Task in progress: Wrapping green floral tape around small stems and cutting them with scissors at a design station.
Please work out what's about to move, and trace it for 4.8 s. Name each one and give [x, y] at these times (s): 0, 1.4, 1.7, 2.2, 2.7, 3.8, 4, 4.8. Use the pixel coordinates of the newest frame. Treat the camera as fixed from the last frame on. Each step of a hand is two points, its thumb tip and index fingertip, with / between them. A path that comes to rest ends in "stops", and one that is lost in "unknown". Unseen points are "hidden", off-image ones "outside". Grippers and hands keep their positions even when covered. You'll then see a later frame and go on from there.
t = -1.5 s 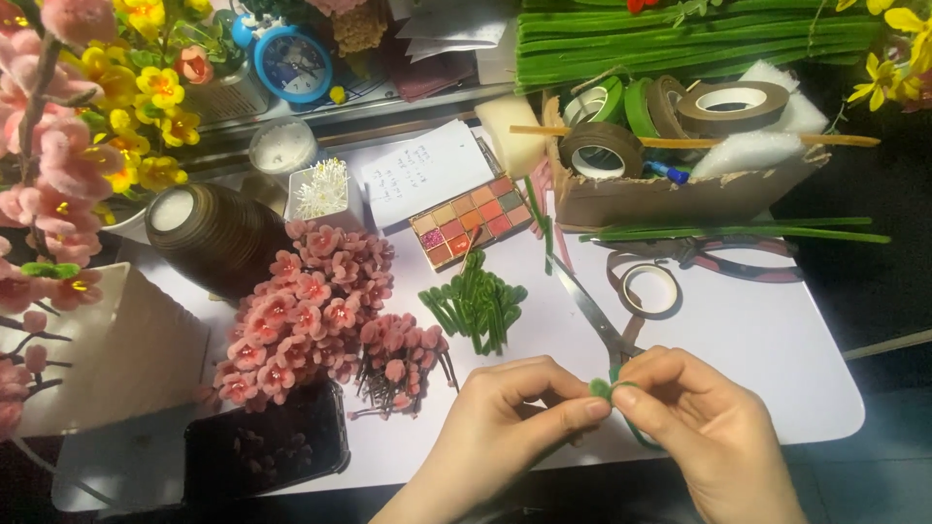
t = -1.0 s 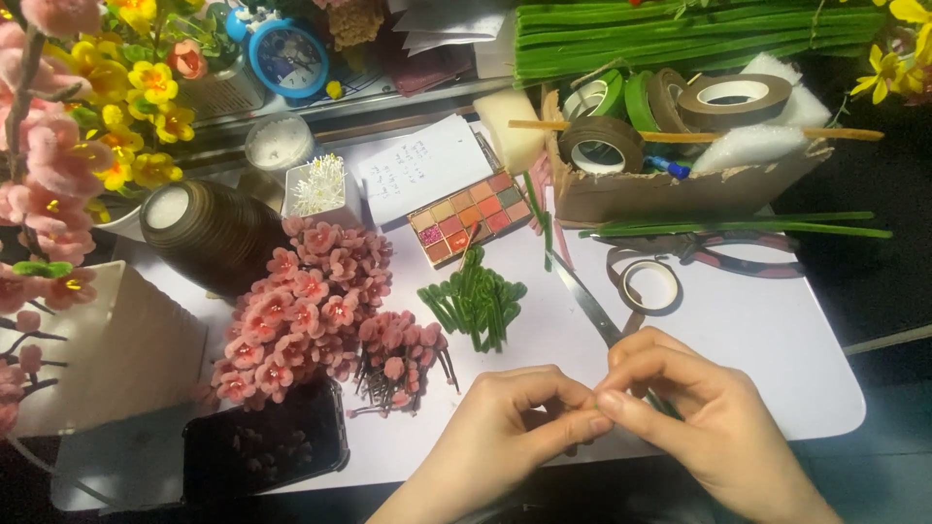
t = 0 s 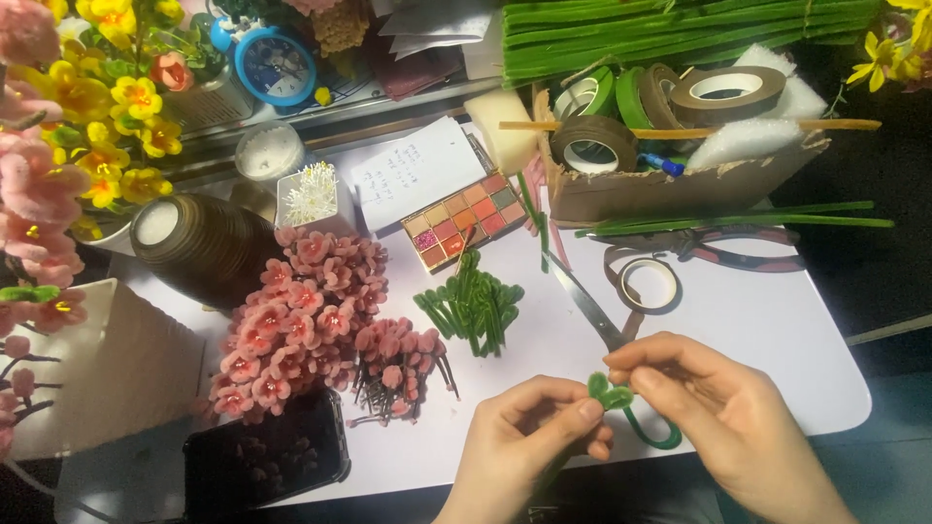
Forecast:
green pipe-cleaner leaf sprig: [607, 394] [625, 430] [626, 435] [613, 411] [628, 446] [629, 453] [619, 427] [615, 406]
left hand: [596, 409]/[598, 411] [611, 438]/[620, 441] [617, 449]/[621, 449] [603, 419]/[603, 417] [615, 455]/[619, 450] [623, 469]/[626, 468] [613, 438]/[611, 431] [610, 420]/[608, 420]
right hand: [636, 378]/[611, 366] [627, 458]/[623, 429] [629, 460]/[633, 443] [623, 412]/[629, 418] [664, 461]/[642, 431] [638, 458]/[660, 462] [627, 426]/[647, 441] [639, 388]/[615, 383]

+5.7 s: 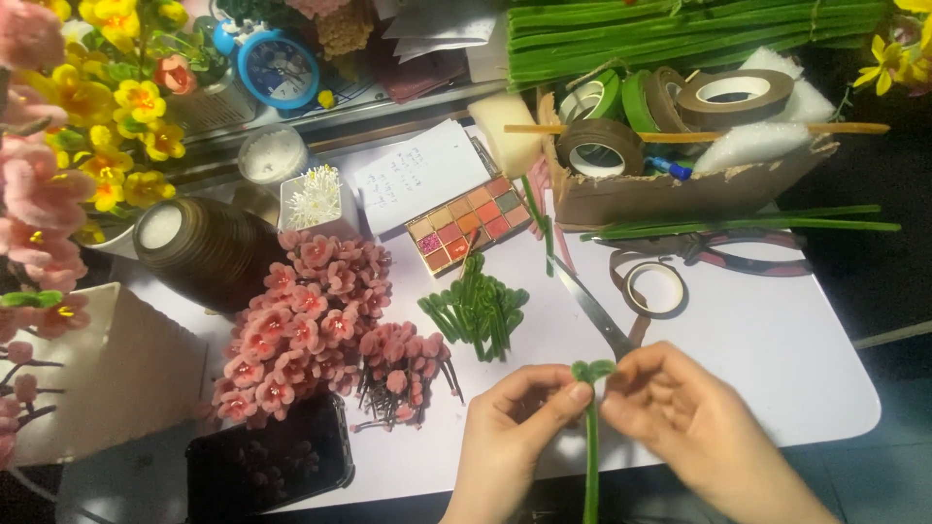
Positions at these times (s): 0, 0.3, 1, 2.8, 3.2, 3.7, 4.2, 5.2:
green-handled scissors: [619, 342] [619, 342] [629, 344] hidden [617, 410] [610, 412] [625, 388] [614, 333]
green pipe-cleaner leaf sprig: [591, 373] [563, 358] [469, 383] [569, 379] [581, 387] [579, 380] [559, 360] [602, 439]
left hand: [584, 390]/[584, 384] [564, 374]/[563, 373] [476, 389]/[466, 373] [571, 385]/[554, 385] [588, 399]/[580, 394] [587, 393]/[575, 387] [551, 364]/[549, 357] [592, 448]/[571, 410]
right hand: [602, 413]/[607, 402] [579, 409]/[585, 420] [652, 409]/[676, 396] unknown

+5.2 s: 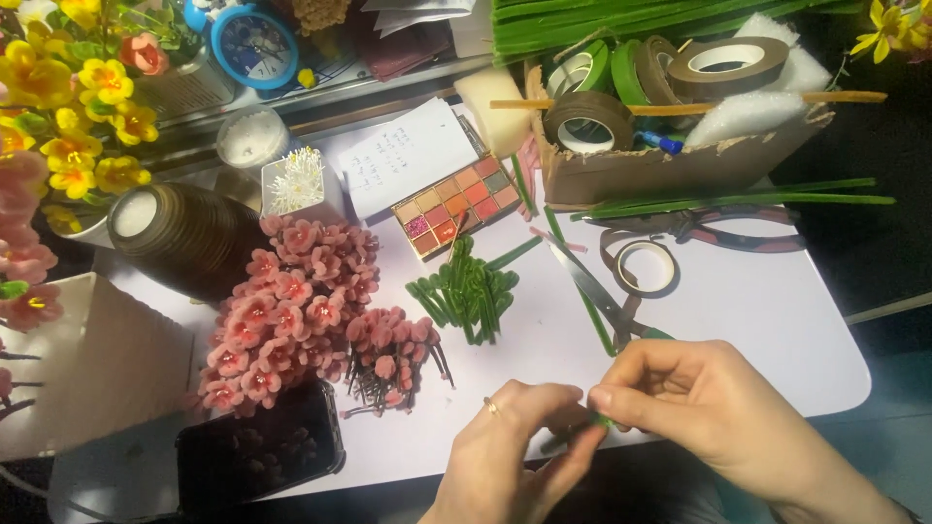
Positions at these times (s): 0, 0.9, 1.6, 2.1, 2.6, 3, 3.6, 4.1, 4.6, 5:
green pipe-cleaner leaf sprig: [601, 421] [546, 409] [560, 377] [563, 373] [570, 375] [579, 380] [579, 367] [545, 304] hidden hidden
left hand: [592, 429]/[570, 392] [581, 400]/[578, 397] [568, 387]/[562, 388] [567, 389]/[563, 393] [581, 389]/[576, 394] [590, 396]/[589, 394] [576, 383]/[580, 383] [575, 383]/[579, 384] [563, 387]/[563, 389] [530, 355]/[525, 317]
right hand: [594, 398]/[605, 420] [587, 386]/[593, 402] [584, 381]/[589, 395] [582, 382]/[588, 389] [585, 373]/[594, 384] [585, 381]/[589, 385] [618, 331]/[578, 337] [554, 286]/[552, 284] [546, 244]/[534, 228] [538, 235]/[535, 228]

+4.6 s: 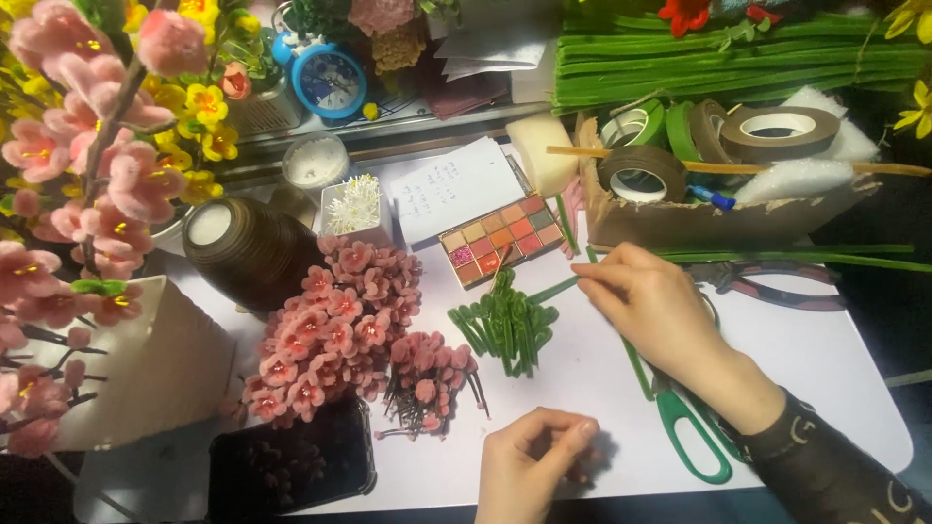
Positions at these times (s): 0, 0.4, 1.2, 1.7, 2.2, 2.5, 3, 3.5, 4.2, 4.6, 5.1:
long green pipe cleaner: [633, 361] [633, 361] [633, 361] [633, 361] [633, 361] [633, 361] [633, 361] [632, 301] [750, 404] [716, 379] [846, 344]
short green pipe-cleaner piece: [553, 290] [553, 290] [543, 273] [527, 254] [584, 232] stops
left hand: [593, 425]/[592, 427] [564, 391]/[560, 352] [554, 394]/[559, 368] [551, 387]/[561, 372] [559, 393]/[572, 380] [596, 354]/[607, 332] [595, 267]/[592, 277] [583, 249]/[578, 251] [638, 413]/[634, 410] [632, 404]/[627, 402] [552, 407]/[553, 375]
right hand: [582, 284]/[570, 267] [575, 274]/[571, 267] [572, 253]/[567, 252] [549, 257]/[551, 253] [579, 325]/[612, 337] [665, 394]/[685, 361] [685, 396]/[693, 376] [685, 393]/[692, 376] [680, 379]/[657, 365] [740, 389]/[706, 336] [849, 330]/[802, 320]

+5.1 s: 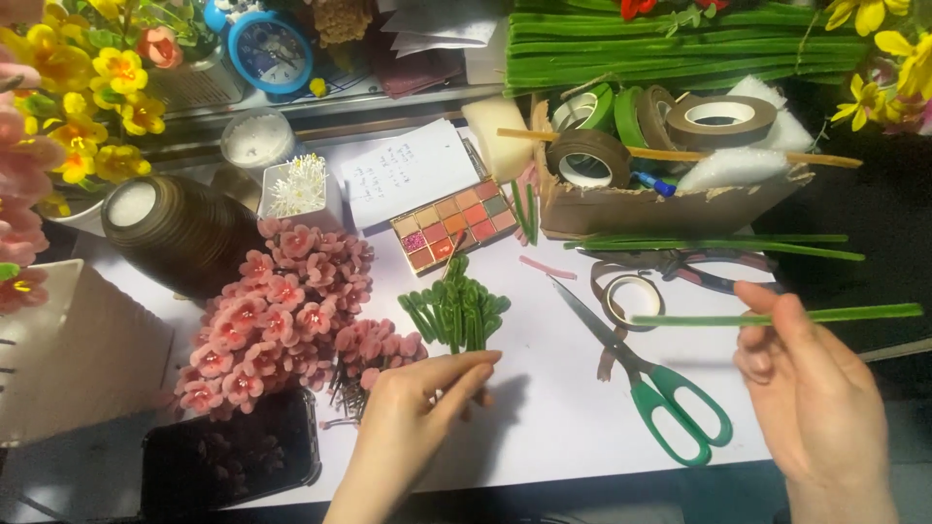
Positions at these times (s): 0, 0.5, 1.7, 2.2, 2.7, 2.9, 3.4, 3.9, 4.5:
long green pipe cleaner: [779, 317] [679, 349] [607, 363] [657, 389] [627, 393] [618, 401] [628, 366] [604, 362] [599, 366]
left hand: [496, 382]/[499, 350] [603, 401]/[611, 363] [555, 365]/[556, 353] [580, 374]/[581, 364] [562, 342]/[560, 329] [562, 350]/[558, 345] [565, 362]/[552, 323] [570, 360]/[574, 356] [571, 344]/[574, 343]
right hand: [782, 304]/[741, 296] [680, 338]/[641, 344] [678, 375]/[624, 361] [649, 399]/[633, 368] [628, 395]/[605, 376] [618, 399]/[597, 387] [635, 372]/[602, 373] [629, 379]/[611, 383] [604, 385]/[596, 375]

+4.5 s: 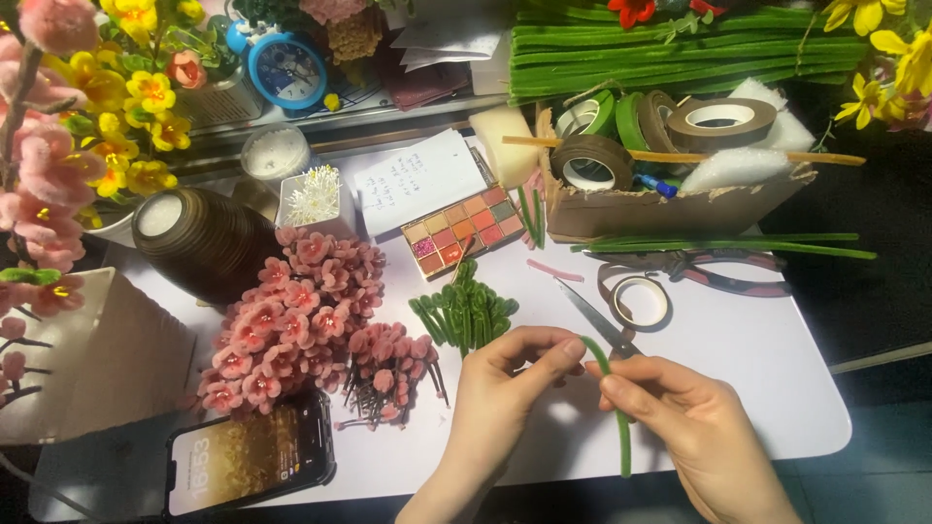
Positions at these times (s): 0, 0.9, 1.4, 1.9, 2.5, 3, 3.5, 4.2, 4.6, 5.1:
long green pipe cleaner: [607, 371] [597, 359] [584, 349] [573, 348] [586, 383] [581, 368] [588, 371] [589, 381] stops
left hand: [577, 348]/[580, 348] [595, 373]/[597, 341] [596, 365]/[596, 327] [582, 366]/[585, 323] [587, 383]/[584, 362] [579, 380]/[582, 371] [583, 381]/[583, 383] [586, 392]/[585, 391] [581, 392]/[578, 402] [578, 393]/[581, 398]
right hand: [613, 391]/[604, 381] [599, 393]/[598, 405] [591, 391]/[599, 407] [580, 392]/[587, 397] [606, 378]/[603, 372] [591, 362]/[584, 373] [597, 378]/[601, 392] [603, 386]/[607, 391] stops

